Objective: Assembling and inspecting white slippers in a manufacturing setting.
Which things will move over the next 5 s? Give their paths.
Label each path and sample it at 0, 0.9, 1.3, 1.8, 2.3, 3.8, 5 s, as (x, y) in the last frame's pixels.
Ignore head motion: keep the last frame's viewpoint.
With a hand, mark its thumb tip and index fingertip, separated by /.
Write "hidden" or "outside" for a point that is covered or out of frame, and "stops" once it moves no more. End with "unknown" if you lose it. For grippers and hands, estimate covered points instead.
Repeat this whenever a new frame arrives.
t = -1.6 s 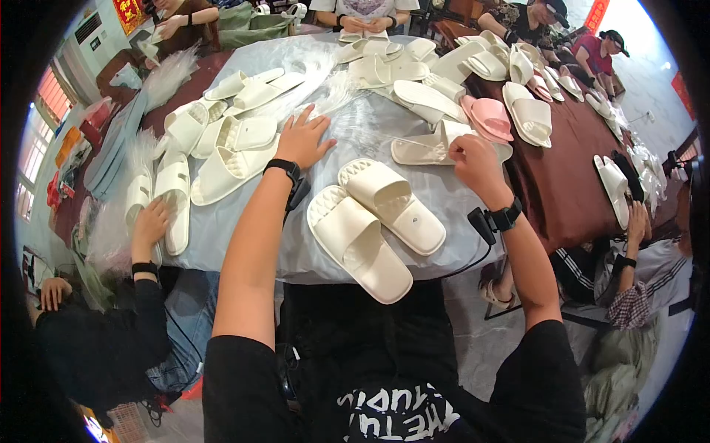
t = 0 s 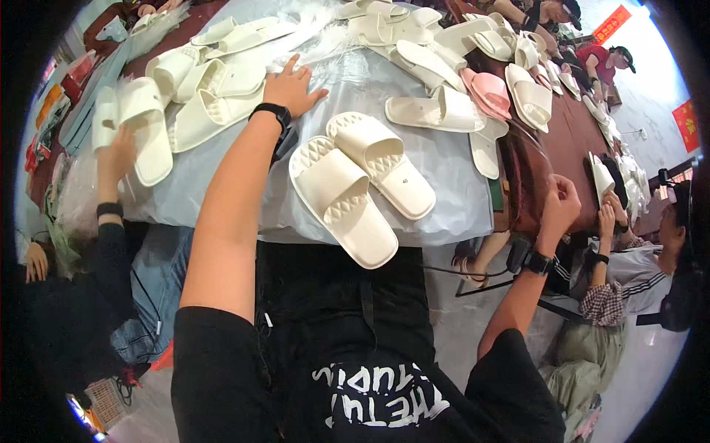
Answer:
clear plastic tie: (539, 155) (482, 109) (426, 89) (355, 71) outside (374, 179) (388, 184)
left hand: (324, 92)/(306, 70) (468, 125)/(473, 102) (419, 84)/(396, 116) (345, 65)/(325, 94) outside (371, 186)/(362, 170) (378, 194)/(375, 180)
right hand: (551, 175)/(552, 176) (502, 118)/(509, 114) (480, 121)/(492, 104) (407, 151)/(409, 126) (432, 177)/(427, 170) (390, 181)/(383, 174) (386, 190)/(388, 166)

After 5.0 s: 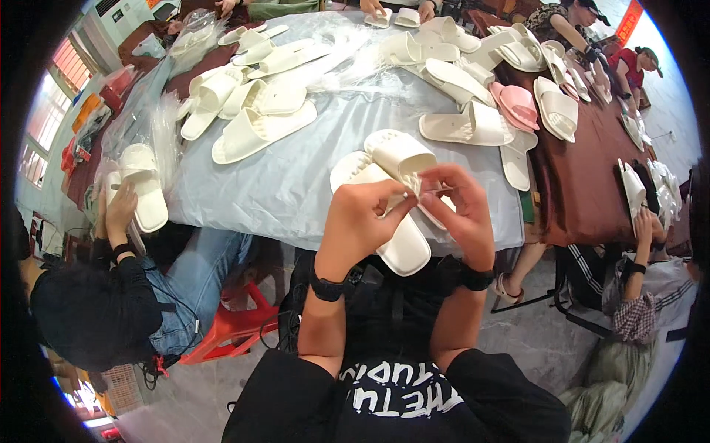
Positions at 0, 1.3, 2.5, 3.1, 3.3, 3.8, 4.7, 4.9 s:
white slipper: (404, 161) (404, 161) (416, 159) (408, 173) stops
clear plastic tie: (422, 194) (497, 188) (390, 166) (386, 176) (386, 176) (381, 177) (428, 193) (428, 197)
left hand: (412, 202)/(409, 190) (385, 169)/(364, 158) (375, 168)/(361, 163) (365, 177)/(361, 169) (363, 182)/(362, 175) (343, 162)/(341, 167) (415, 224)/(401, 202) (409, 211)/(379, 191)
right hand: (419, 199)/(421, 177) (496, 188)/(500, 191) (394, 161)/(397, 158) (409, 185)/(405, 178) (410, 186)/(404, 179) (425, 183)/(424, 176) (458, 176)/(459, 162) (486, 171)/(490, 156)

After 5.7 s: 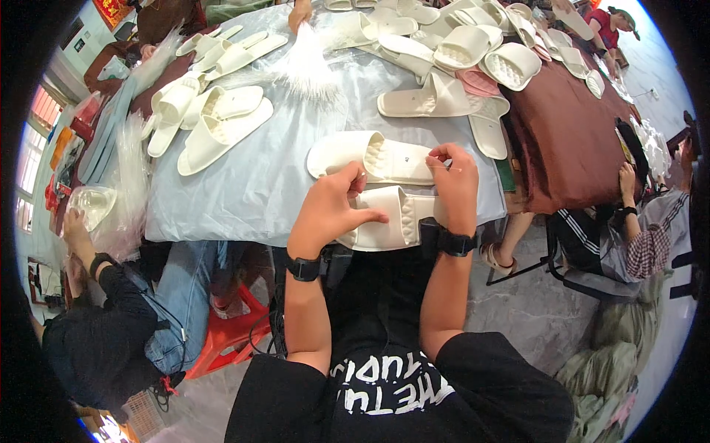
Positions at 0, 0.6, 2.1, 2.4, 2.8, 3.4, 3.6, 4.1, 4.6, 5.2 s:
white slipper: (397, 218) (402, 204) (404, 181) (398, 190) stops
white slipper: (375, 157) (375, 153) (364, 138) stops
clear plastic tie: (402, 175) (401, 172) (379, 158) (370, 164) (366, 170) (364, 163) stops
left hand: (387, 217)/(353, 191) (393, 200)/(353, 187) (349, 163)/(344, 164) (365, 160)/(363, 161) (346, 166)/(346, 135) (352, 159)/(344, 132) (351, 162)/(343, 130) (352, 162)/(345, 132) (353, 163)/(355, 146) (355, 160)/(359, 158)
right hand: (430, 160)/(434, 157) (450, 159)/(444, 156) (411, 158)/(419, 135) (373, 175)/(375, 155) (372, 167)/(372, 160) stops

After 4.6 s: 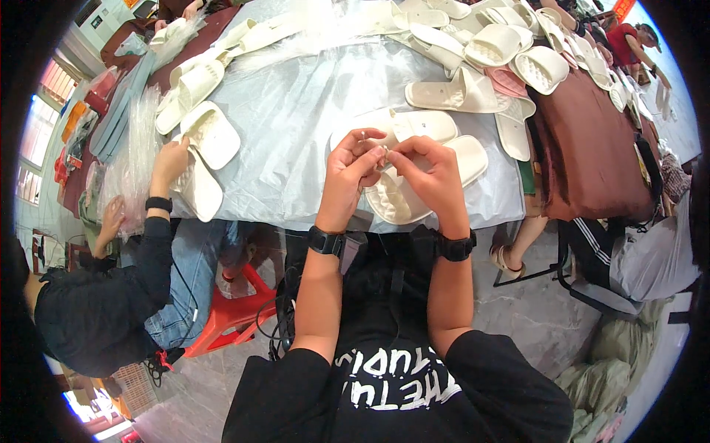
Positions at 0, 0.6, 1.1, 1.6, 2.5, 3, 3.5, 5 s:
white slipper: (422, 182) (422, 182) (422, 182) (422, 182) (422, 182) (416, 189) (384, 169) (237, 157)
white slipper: (397, 127) (397, 127) (397, 127) (397, 127) (397, 127) (391, 139) (369, 125) (196, 164)
white slipper: (455, 93) (455, 93) (455, 93) (455, 93) (455, 93) (455, 93) (455, 93) (444, 108)
clear plastic tie: (386, 153) (388, 151) (389, 152) (391, 144) (424, 146) (424, 148) (421, 132) hidden
left hand: (378, 150)/(380, 133) (379, 147)/(383, 146) (384, 149)/(388, 150) (369, 146)/(369, 139) (369, 195)/(388, 141) (365, 189)/(376, 144) (347, 161)/(352, 138) (355, 144)/(351, 145)
right hand: (391, 158)/(395, 156) (392, 155)/(394, 153) (392, 155)/(395, 154) (407, 139)/(406, 140) (445, 124)/(431, 129) (444, 123)/(431, 127) (456, 126)/(443, 129) (464, 131)/(481, 122)

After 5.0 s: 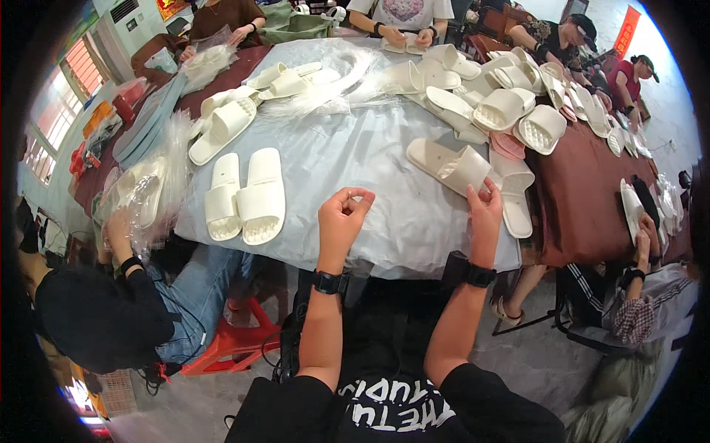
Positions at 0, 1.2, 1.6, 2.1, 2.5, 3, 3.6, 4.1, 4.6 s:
white slipper: (450, 166) (397, 197) (376, 185) (409, 178) (391, 202) (407, 214) (413, 220) stops
white slipper: (514, 196) (434, 184) (420, 191) (378, 205) (442, 183) (444, 171) stops
clear plastic tie: (357, 197) hidden hidden hidden hidden (378, 192) (384, 182) (413, 191) (425, 180)
left hand: (370, 197)/(366, 197) (370, 195)/(366, 193) (340, 182)/(350, 188) (387, 192)/(392, 188) (354, 189)/(343, 181) (376, 207)/(370, 200) (374, 200)/(380, 205) (390, 208)/(399, 210) (352, 196)/(360, 205)
right hand: (467, 188)/(483, 179) (441, 199)/(441, 185) (420, 226)/(431, 192) (398, 241)/(396, 212) (471, 187)/(473, 179) (426, 213)/(455, 173) (424, 201)/(425, 182) (435, 186)/(422, 186) (435, 181)/(427, 186)

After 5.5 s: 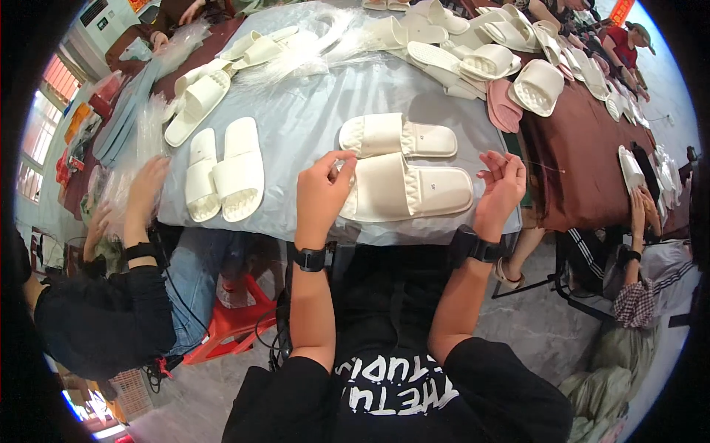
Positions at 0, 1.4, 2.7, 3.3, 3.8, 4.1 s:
clear plastic tie: (521, 168) (513, 143) (440, 158) (424, 160) (419, 171) (416, 164)
left hand: (352, 161)/(350, 158) (335, 156)/(333, 152) (336, 159)/(331, 161) (354, 181)/(353, 175) (362, 185)/(358, 183) (362, 180)/(359, 180)
right hand: (515, 157)/(504, 154) (494, 145)/(482, 144) (450, 156)/(455, 148) (446, 170)/(446, 165) (440, 160)/(433, 146) (438, 163)/(430, 154)

